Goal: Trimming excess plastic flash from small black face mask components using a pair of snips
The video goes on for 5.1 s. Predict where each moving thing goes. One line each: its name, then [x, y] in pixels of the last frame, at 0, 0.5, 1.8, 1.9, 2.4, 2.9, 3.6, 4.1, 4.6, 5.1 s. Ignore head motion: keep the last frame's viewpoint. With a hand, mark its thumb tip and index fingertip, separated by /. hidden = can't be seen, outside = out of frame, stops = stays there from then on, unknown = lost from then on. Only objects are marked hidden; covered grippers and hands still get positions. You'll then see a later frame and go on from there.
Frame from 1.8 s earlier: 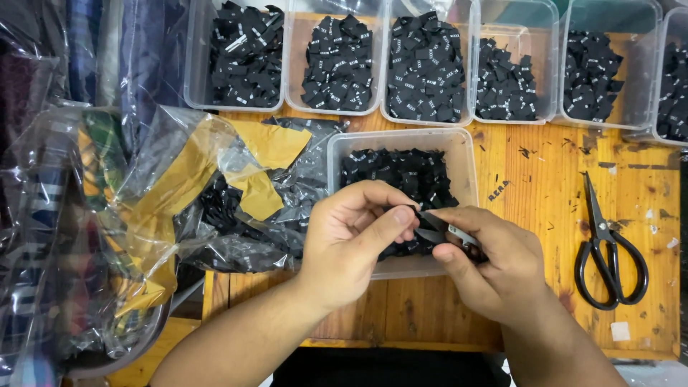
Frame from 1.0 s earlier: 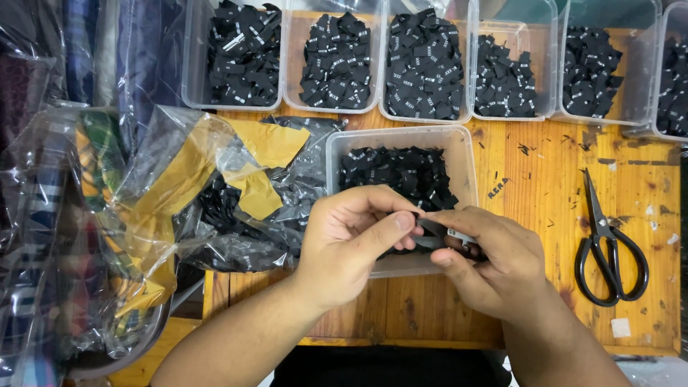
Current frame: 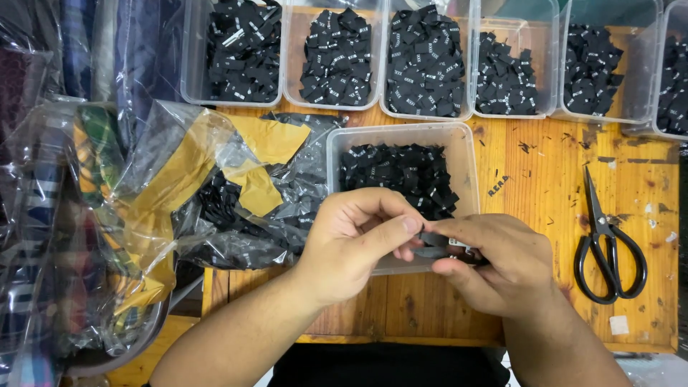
small black thread snips: [456, 247] [457, 246] [454, 226] [454, 226] [455, 228] [465, 226] [491, 229] [507, 216] outside outside
small black label piece: [424, 227] [424, 227] [420, 213] [421, 214] [424, 219] [429, 223] [438, 230] [444, 229] hidden hidden
left hand: [416, 221]/[422, 232] [415, 219]/[420, 228] [413, 221]/[418, 208] [415, 223]/[419, 210] [418, 228]/[422, 215] [417, 225]/[423, 214] [436, 241]/[436, 216] [421, 232]/[425, 220] [402, 213]/[406, 212] [416, 201]/[416, 201]
right hand: [431, 267]/[430, 224] [436, 258]/[436, 224] [441, 239]/[442, 212] [441, 241]/[441, 213] [441, 245]/[438, 216] [453, 237]/[449, 211] [454, 231]/[452, 231] [469, 220]/[467, 228] outside outside/[686, 134]

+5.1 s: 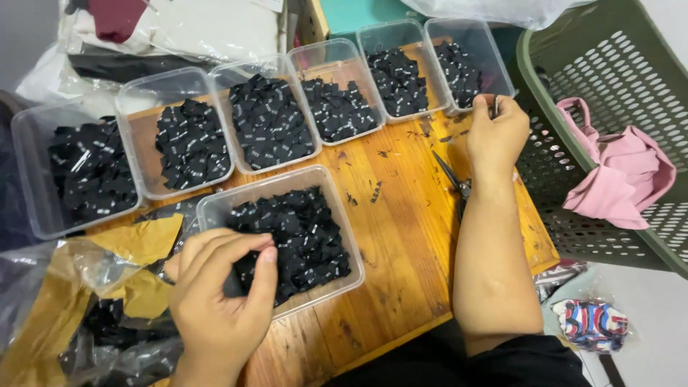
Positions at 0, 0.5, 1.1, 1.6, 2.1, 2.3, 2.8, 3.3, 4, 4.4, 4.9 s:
small black thread snips: [495, 108] [411, 142] [366, 179] [362, 183] [364, 200] [349, 225] [343, 236] [343, 239] [353, 235] [352, 237] [349, 241]
small black label piece: hidden hidden hidden hidden [279, 251] [278, 254] [297, 254] [296, 263] [296, 250] [299, 255] [302, 263]
left hand: [267, 244]/[268, 243] [245, 239]/[262, 233] [277, 259]/[279, 239] [280, 265]/[277, 247] [274, 254]/[279, 255] [277, 257]/[273, 258] [289, 266]/[283, 263] [296, 278]/[286, 254] [279, 265]/[274, 248] [286, 270]/[281, 252] [290, 271]/[289, 259]
right hand: [482, 97]/[481, 105] [395, 135]/[387, 119] [346, 174]/[335, 159] [344, 177]/[333, 163] [336, 201]/[325, 184] [321, 237]/[310, 213] [320, 243]/[320, 244] [322, 248]/[325, 253] [328, 247]/[318, 241] [324, 252]/[315, 244] [320, 258]/[316, 250]

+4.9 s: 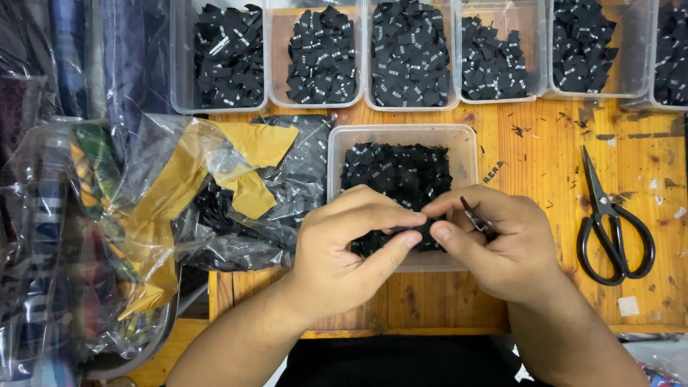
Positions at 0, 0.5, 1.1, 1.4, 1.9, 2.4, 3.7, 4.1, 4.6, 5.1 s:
small black thread snips: [478, 221] [460, 233] [471, 228] [472, 227] [470, 225] [469, 227] [463, 223] stops
small black label piece: [424, 227] [407, 218] [405, 225] [415, 227] stops
left hand: [417, 232]/[422, 220] [405, 229]/[399, 196] [397, 230]/[398, 197] [404, 235]/[405, 198] [409, 239]/[416, 211] [420, 240]/[422, 216] [420, 237]/[419, 223] stops
right hand: [438, 227]/[433, 217] [420, 238]/[425, 238] [429, 235]/[428, 223] [430, 232]/[429, 223] [430, 231]/[427, 219] [431, 231]/[432, 230] [428, 226]/[432, 226] stops

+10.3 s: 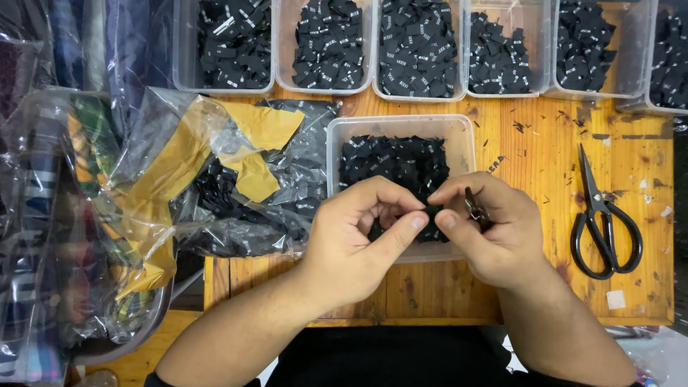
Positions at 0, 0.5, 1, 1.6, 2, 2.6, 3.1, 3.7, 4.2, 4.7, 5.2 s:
small black thread snips: [476, 211] [479, 210] [479, 215] [449, 217] [443, 211] [444, 209] [443, 211] [456, 210] [445, 212] [447, 214] [462, 206]
small black label piece: [431, 211] [430, 218] [432, 216] [412, 194] [413, 197] [414, 200] [412, 203] [420, 203] [417, 204] [418, 206] [423, 208]
left hand: [421, 217]/[420, 212] [422, 222]/[423, 222] [425, 222]/[427, 214] [401, 196]/[408, 186] [405, 200]/[410, 192] [409, 207]/[410, 200] [411, 209]/[411, 204] [413, 208]/[415, 204] [415, 210]/[414, 205] [415, 211]/[417, 206] [415, 209]/[422, 199]
right hand: [442, 212]/[438, 202] [443, 211]/[441, 212] [439, 217]/[439, 216] [449, 233]/[427, 202] [437, 223]/[426, 207] [437, 225]/[426, 206] [437, 225]/[427, 210] [446, 216]/[431, 209] [439, 224]/[425, 212] [438, 223]/[428, 214] [454, 216]/[440, 197]

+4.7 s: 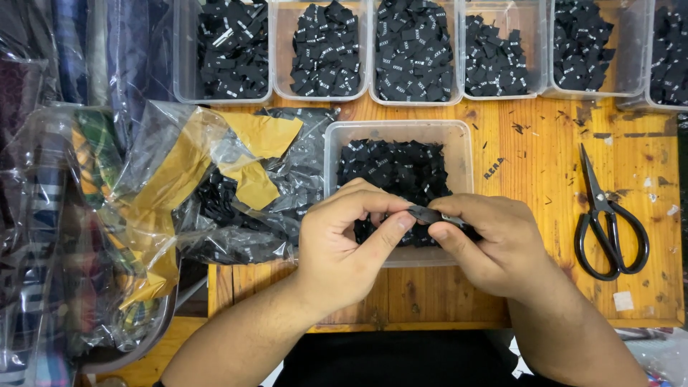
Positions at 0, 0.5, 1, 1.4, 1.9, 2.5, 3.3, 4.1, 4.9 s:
small black thread snips: [444, 218] [459, 209] [468, 225] [475, 226] [462, 225] [452, 220] stops
small black label piece: [413, 212] [418, 213] [424, 220] [430, 217] [422, 217] stops
left hand: [410, 216]/[412, 211] [410, 215]/[417, 205] [418, 229]/[422, 201] [417, 223]/[421, 207] [413, 220]/[416, 206] [413, 223]/[417, 215] stops
right hand: [435, 228]/[425, 219] [451, 220]/[438, 201] [434, 225]/[436, 220] [441, 221]/[443, 222] [432, 225]/[433, 224] [424, 230]/[430, 214] [431, 225]/[433, 220] stops

